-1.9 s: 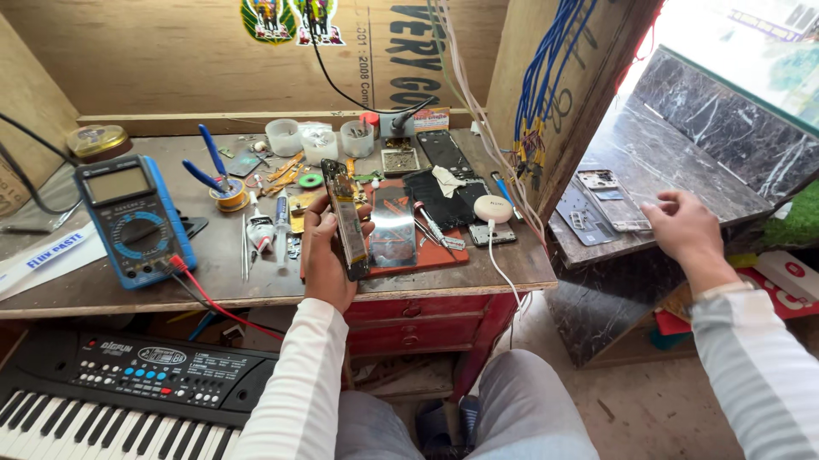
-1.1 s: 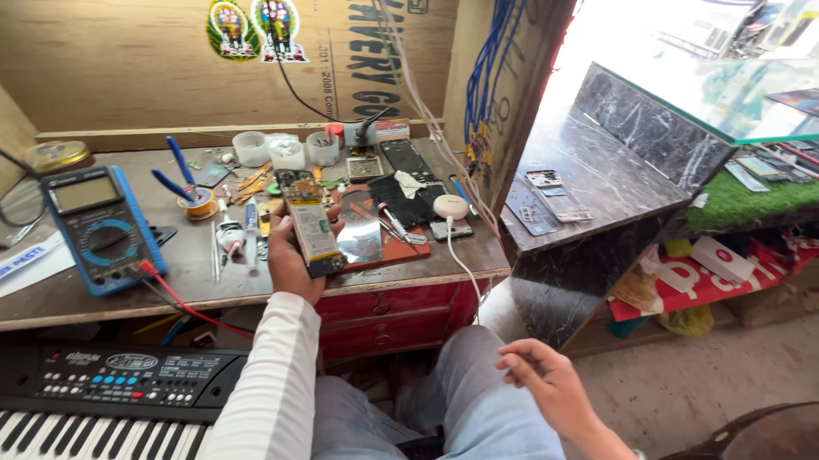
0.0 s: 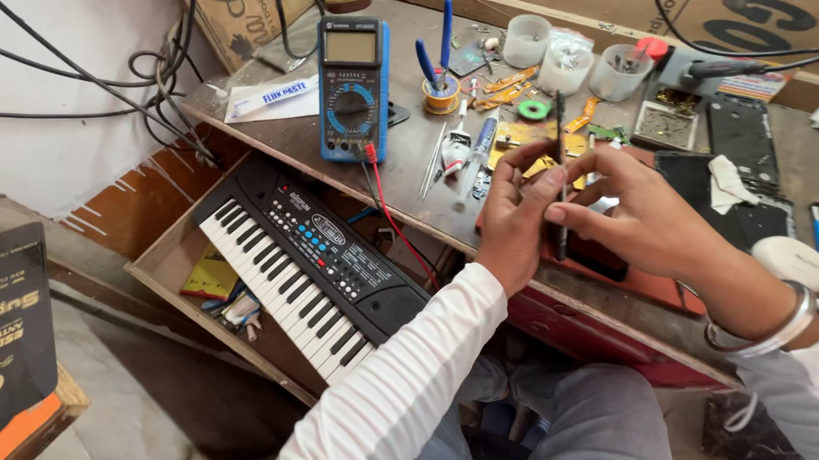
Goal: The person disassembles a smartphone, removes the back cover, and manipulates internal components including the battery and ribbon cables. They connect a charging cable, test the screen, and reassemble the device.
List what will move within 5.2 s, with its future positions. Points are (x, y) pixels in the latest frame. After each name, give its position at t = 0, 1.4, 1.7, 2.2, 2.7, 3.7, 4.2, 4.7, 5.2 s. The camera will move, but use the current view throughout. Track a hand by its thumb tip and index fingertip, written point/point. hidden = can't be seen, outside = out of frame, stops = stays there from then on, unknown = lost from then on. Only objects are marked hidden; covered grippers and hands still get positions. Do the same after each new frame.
opened black Oppo smartphone: (559, 176) (568, 162) (553, 167) (560, 178) (562, 173) stops
left hand: (551, 173)/(544, 146) (562, 165)/(558, 129) (553, 162)/(559, 120) (558, 171)/(577, 123) (562, 174)/(573, 112) stops
right hand: (553, 218)/(566, 183) (542, 205)/(572, 184) (576, 183)/(571, 192) (597, 159)/(609, 112) (578, 172)/(602, 102) (576, 172)/(599, 100) (580, 169)/(603, 98) stops

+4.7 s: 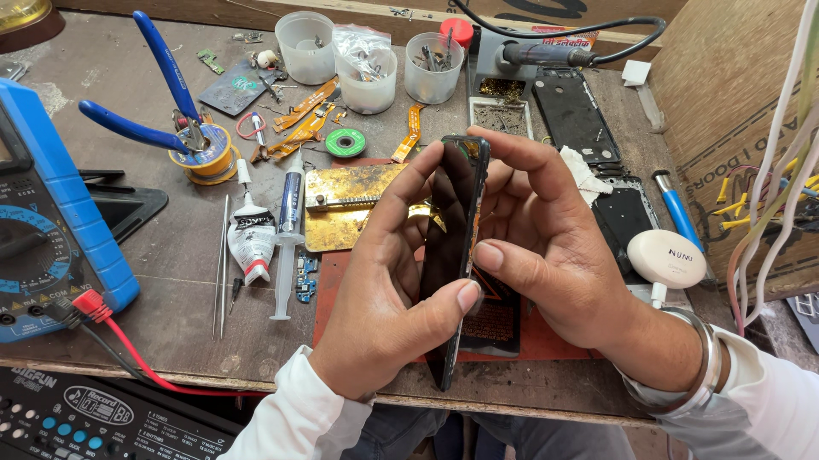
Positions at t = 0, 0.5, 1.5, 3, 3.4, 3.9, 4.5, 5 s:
opened black Oppo smartphone: (456, 258) (456, 254) (465, 262) (424, 259) (456, 273) (456, 273) (445, 284) (408, 257)
small sensor with ribbon cable: hidden hidden hidden hidden hidden hidden (460, 205) (498, 204)
left hand: (468, 289)/(435, 148) (470, 289)/(437, 146) (478, 301)/(449, 152) (412, 251)/(461, 177) (436, 260)/(456, 175) (435, 251)/(450, 178) (409, 254)/(466, 191) (361, 221)/(452, 204)
right hand: (484, 253)/(477, 130) (485, 250)/(478, 129) (506, 234)/(496, 140) (487, 222)/(506, 171) (474, 224)/(492, 190) (467, 216)/(480, 200) (480, 214)/(516, 200) (531, 181)/(564, 151)

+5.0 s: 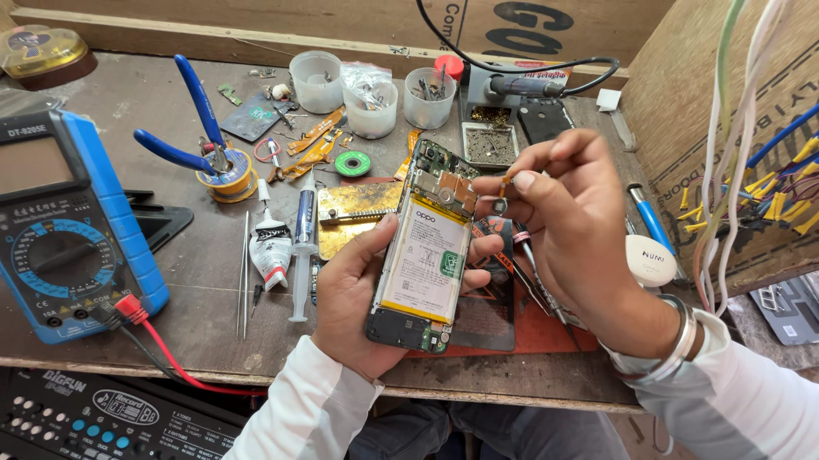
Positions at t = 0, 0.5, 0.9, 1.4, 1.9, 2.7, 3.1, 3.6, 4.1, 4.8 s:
opened black Oppo smartphone: (426, 247) (414, 260) (393, 276) (390, 280) (403, 276) (452, 247) (477, 236) (486, 237) (498, 235) (502, 239)
small sensor with ribbon cable: (500, 201) (520, 256) outside (789, 315) hidden hidden hidden hidden hidden hidden
left hand: (386, 216)/(461, 201) (376, 227)/(458, 200) (353, 240)/(440, 229) (345, 252)/(426, 212) (355, 251)/(441, 217) (405, 223)/(468, 197) (445, 222)/(467, 177) (470, 227)/(476, 172) (502, 229)/(469, 156) (507, 235)/(474, 158)
right hand: (527, 179)/(553, 154) (564, 265)/(563, 249) outside (803, 318)/(814, 302) outside (484, 192)/(494, 179) (500, 213)/(510, 186) (494, 222)/(501, 199) (505, 209)/(508, 197) (508, 212)/(515, 203)

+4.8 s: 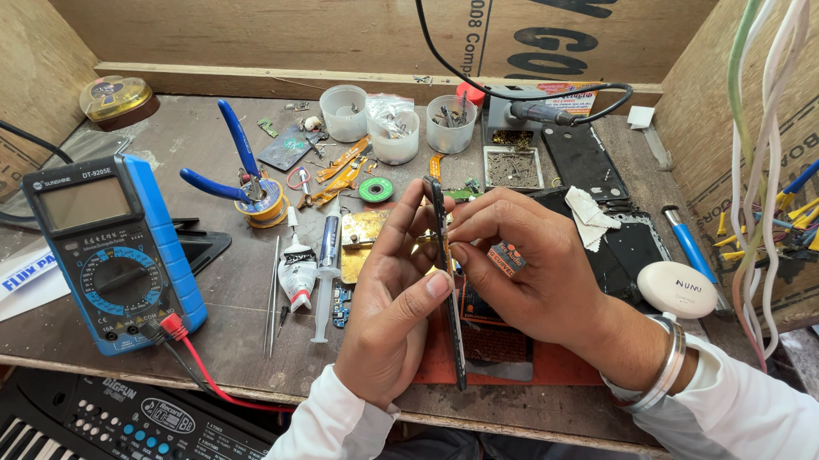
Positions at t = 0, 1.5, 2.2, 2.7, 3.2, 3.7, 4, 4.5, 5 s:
opened black Oppo smartphone: (447, 281) (450, 285) (451, 287) (434, 285) (426, 286) (429, 288) stops
left hand: (440, 280)/(423, 185) (445, 284)/(426, 186) (447, 286)/(428, 186) (419, 275)/(437, 197) (370, 266)/(429, 242) (374, 266)/(433, 242) (377, 268)/(437, 242) (378, 268)/(437, 245) (374, 273)/(456, 228)
right hand: (458, 249)/(462, 238) (463, 252)/(467, 241) (463, 251)/(467, 241) (456, 262)/(457, 247) (445, 279)/(449, 264) (447, 281)/(451, 266) (448, 279)/(452, 265) (448, 280)/(452, 265) (495, 228)/(506, 207)

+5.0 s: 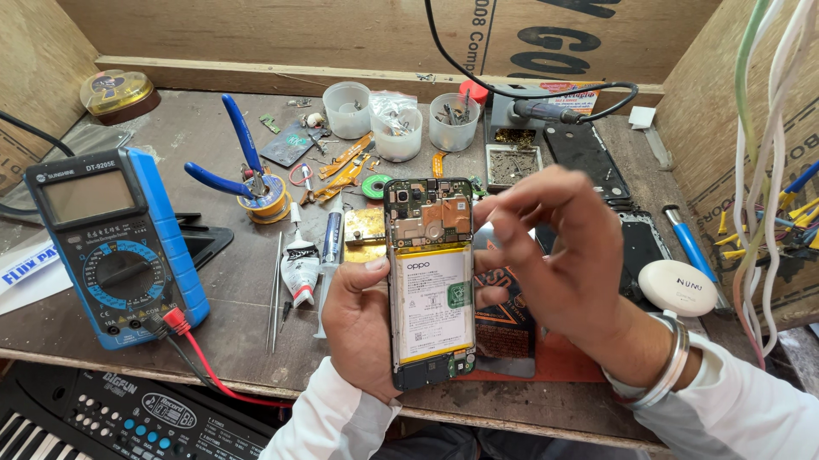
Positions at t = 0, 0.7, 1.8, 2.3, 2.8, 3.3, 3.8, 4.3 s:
left hand: (374, 264)/(456, 221) (373, 269)/(473, 222) (372, 272)/(471, 228) (375, 272)/(469, 227) (394, 274)/(460, 226) (403, 273)/(465, 230) (414, 275)/(470, 229) (410, 275)/(470, 230)
right hand: (494, 220)/(506, 199) (504, 209)/(519, 188) (500, 208)/(511, 193) (501, 207)/(505, 193) (500, 202)/(473, 203) (491, 204)/(466, 204) (499, 197)/(478, 205) (498, 197)/(479, 205)

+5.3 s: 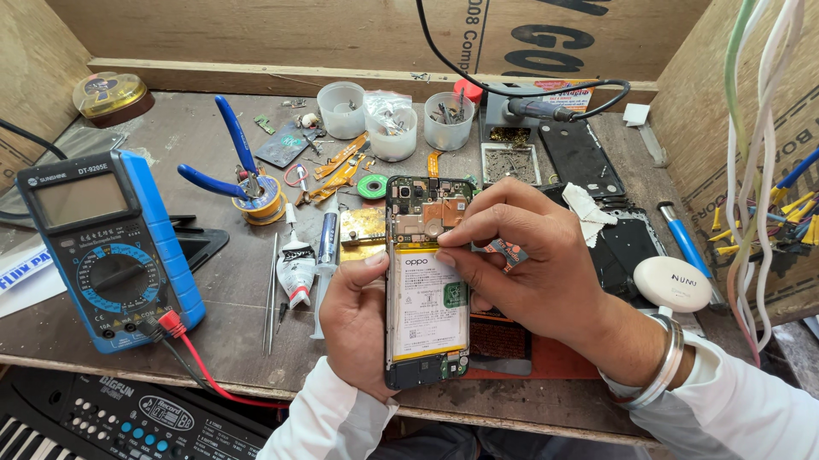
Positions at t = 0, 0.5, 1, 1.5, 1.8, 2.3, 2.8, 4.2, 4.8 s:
opened black Oppo smartphone: (427, 281) (426, 284) (426, 284) (422, 282) (406, 257) (411, 241) stops
left hand: (375, 256)/(442, 229) (373, 259)/(439, 244) (370, 258)/(437, 234) (388, 253)/(421, 203) (406, 250)/(359, 169) (448, 268)/(346, 164) (453, 271)/(362, 166) stops
right hand: (447, 260)/(449, 238) (445, 260)/(446, 242) (443, 260)/(445, 242) (439, 261)/(441, 240) (444, 257)/(439, 247) (457, 239)/(452, 238) stops

